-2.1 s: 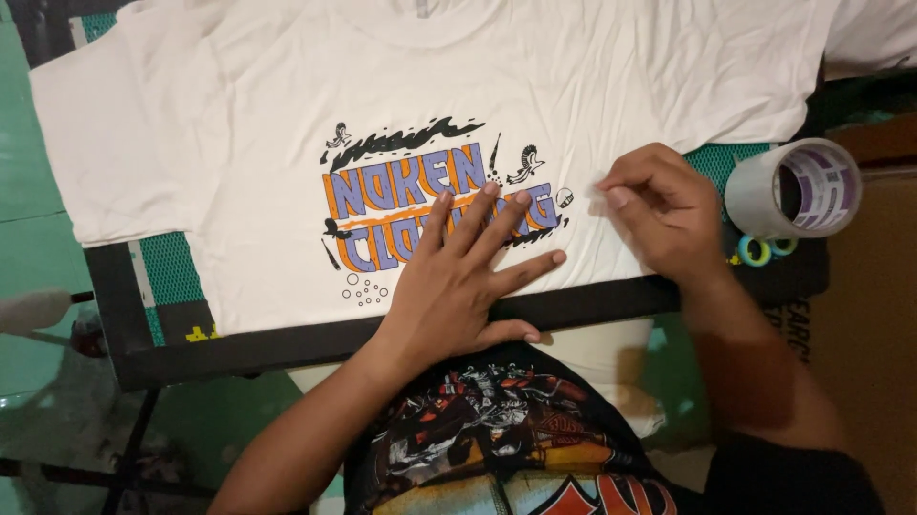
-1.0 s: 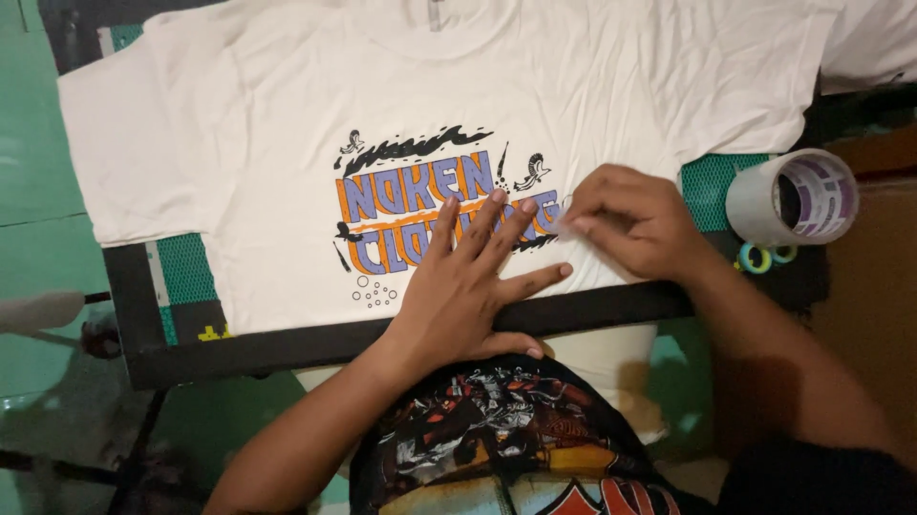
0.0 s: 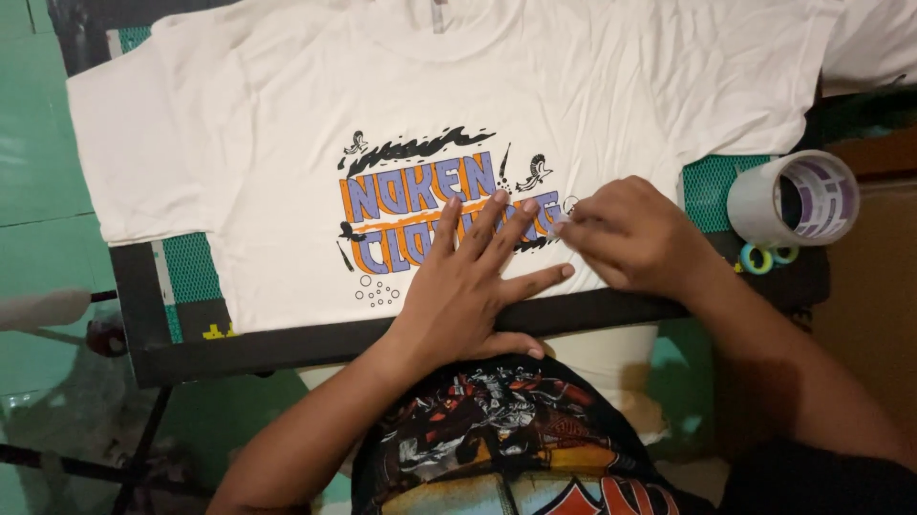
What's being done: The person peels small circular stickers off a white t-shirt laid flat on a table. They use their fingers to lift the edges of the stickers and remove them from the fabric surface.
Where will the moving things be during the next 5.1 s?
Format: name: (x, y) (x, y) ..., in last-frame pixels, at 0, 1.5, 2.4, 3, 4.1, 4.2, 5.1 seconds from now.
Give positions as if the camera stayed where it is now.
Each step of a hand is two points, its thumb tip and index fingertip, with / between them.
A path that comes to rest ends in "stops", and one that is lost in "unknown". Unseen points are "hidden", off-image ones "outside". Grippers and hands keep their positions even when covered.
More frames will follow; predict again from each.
small piece of clear tape: (562, 227) (600, 215) (592, 291) (583, 294) (581, 154) (580, 152) (587, 125)
left hand: (551, 361)/(575, 266) (552, 362)/(575, 261) (562, 281)/(544, 164) (559, 280)/(544, 163) (556, 286)/(534, 159) (558, 285)/(524, 153) (556, 283)/(488, 146)
right hand: (572, 238)/(562, 229) (602, 206)/(590, 199) (602, 285)/(603, 293) (594, 288)/(589, 294) (579, 157)/(590, 164) (582, 162)/(579, 151) (595, 111)/(587, 100)

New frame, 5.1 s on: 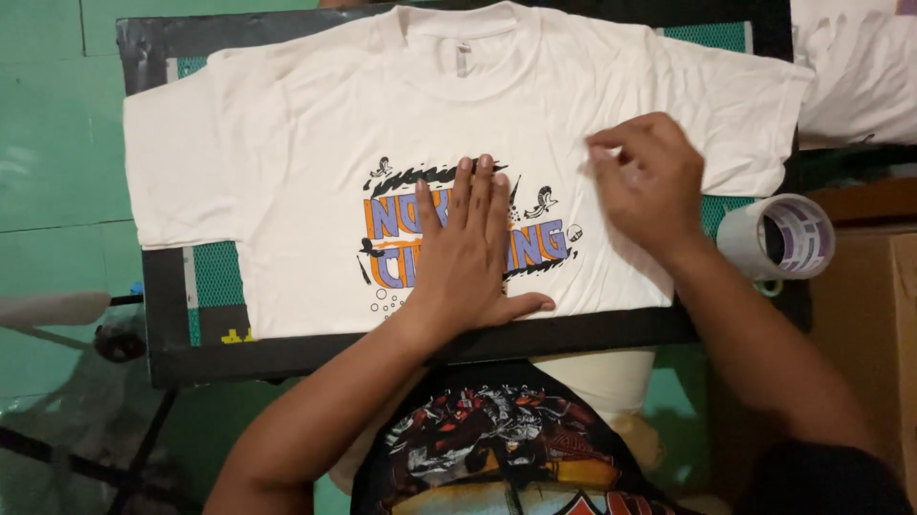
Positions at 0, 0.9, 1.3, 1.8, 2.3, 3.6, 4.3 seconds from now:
small piece of clear tape: (590, 162) (536, 115) (491, 111) (490, 80) (475, 73) (407, 132) (329, 182)
left hand: (559, 303)/(501, 175) (554, 302)/(531, 186) (551, 304)/(530, 187) (552, 302)/(529, 188) (468, 265)/(419, 181) (366, 275)/(291, 207) (330, 326)/(286, 286)
right hand: (597, 150)/(591, 140) (536, 112)/(529, 107) (504, 103)/(487, 101) (500, 68)/(484, 54) (475, 70)/(468, 63) (391, 115)/(379, 118) (328, 173)/(326, 176)

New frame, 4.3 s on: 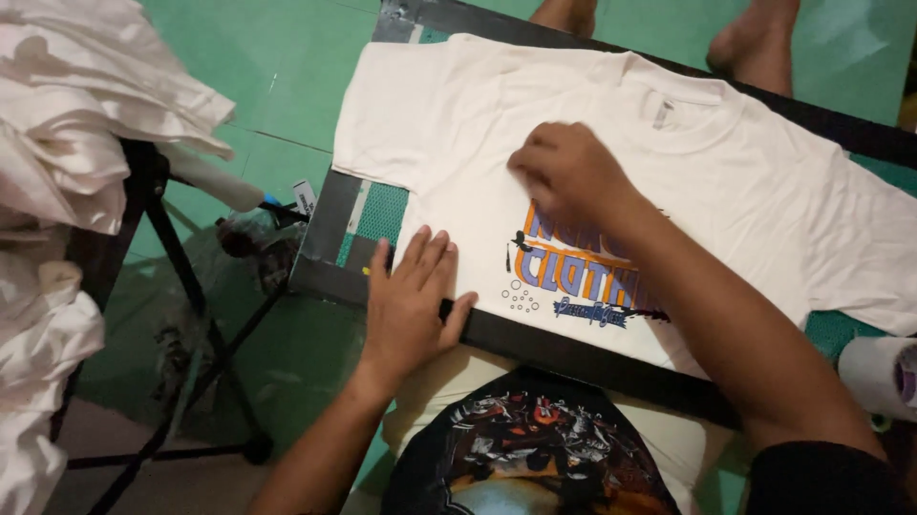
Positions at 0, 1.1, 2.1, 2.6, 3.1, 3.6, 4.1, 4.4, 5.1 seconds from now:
small piece of clear tape: (517, 175) hidden (463, 243) (452, 263) (414, 252) (411, 213) (439, 170) (430, 181) (476, 233)
left hand: (477, 297)/(457, 248) (420, 243)/(423, 199) (422, 243)/(415, 200) (457, 337)/(444, 285) (453, 352)/(443, 293) (454, 356)/(444, 292) (455, 357)/(445, 291) (456, 355)/(448, 291) (461, 357)/(452, 296)
right hand: (521, 167)/(517, 169) (460, 268)/(459, 267) (466, 241)/(456, 235) (459, 266)/(453, 259) (418, 267)/(413, 241) (413, 223)/(404, 194) (447, 170)/(422, 150) (449, 181)/(430, 179) (493, 227)/(457, 229)

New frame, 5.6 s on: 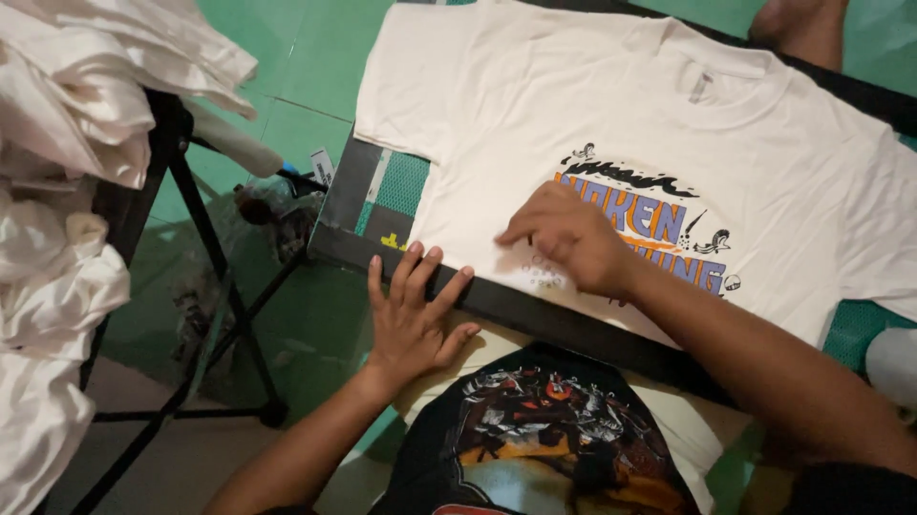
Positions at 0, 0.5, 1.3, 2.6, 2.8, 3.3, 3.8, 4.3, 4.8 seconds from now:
small piece of clear tape: (516, 249) (531, 236) (558, 215) (641, 313) (616, 309) (702, 339) (776, 345) (785, 359) (746, 353)
left hand: (481, 331)/(472, 271) (483, 331)/(474, 269) (487, 328)/(477, 269) (585, 290)/(586, 199) (584, 295)/(590, 199) (684, 334)/(704, 243) (682, 343)/(722, 256) (725, 363)/(776, 272) (727, 366)/(779, 272)
right hand: (544, 239)/(505, 243) (498, 302)/(502, 272) (580, 209)/(552, 202) (643, 319)/(636, 308) (614, 325)/(612, 317) (703, 346)/(699, 338) (782, 345)/(776, 332) (786, 359)/(784, 354) (749, 366)/(743, 353)

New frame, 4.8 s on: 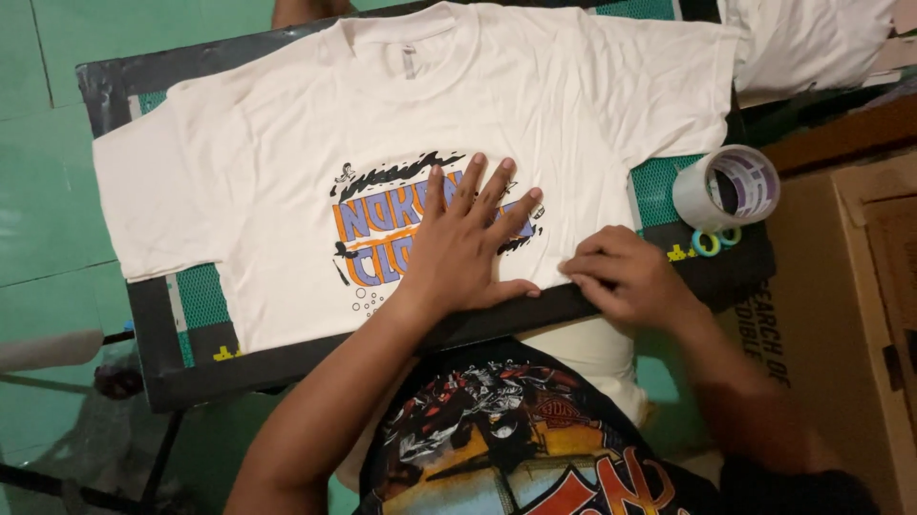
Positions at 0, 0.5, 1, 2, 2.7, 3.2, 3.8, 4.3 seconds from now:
small piece of clear tape: (567, 269) (597, 268) (623, 251) (575, 243) (585, 258) (585, 220) (572, 170) (594, 115)
left hand: (547, 295)/(541, 190) (548, 296)/(540, 189) (549, 297)/(523, 175) (548, 282)/(516, 177) stops
right hand: (576, 279)/(565, 271) (601, 269)/(594, 265) (629, 253)/(621, 242) (572, 248)/(573, 232) (575, 254)/(568, 241) (576, 223)/(572, 202) (570, 174)/(559, 151) (597, 120)/(593, 101)

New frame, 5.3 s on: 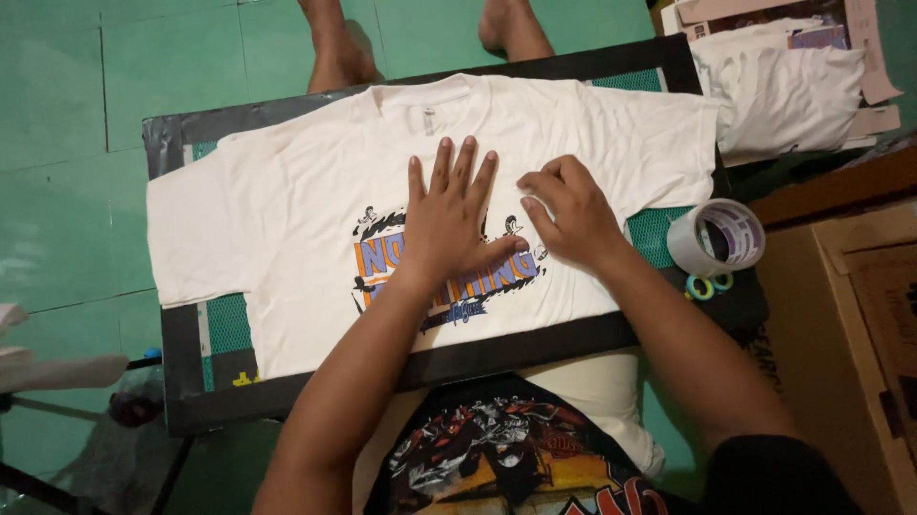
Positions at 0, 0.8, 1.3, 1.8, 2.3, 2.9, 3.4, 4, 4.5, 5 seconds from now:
small piece of clear tape: (527, 195) (527, 196) (501, 211) (497, 213) (499, 204) (508, 183) (520, 164) (531, 145) (512, 140) (504, 149)
left hand: (530, 245)/(493, 156) (518, 259)/(481, 161) stops
right hand: (528, 199)/(520, 183) (533, 191)/(523, 187) (505, 215)/(501, 209) (500, 223)/(495, 215) (501, 207)/(495, 202) (510, 183)/(503, 179) (522, 163)/(512, 156) (535, 133)/(526, 128) (517, 134)/(508, 134) (505, 153)/(504, 143)

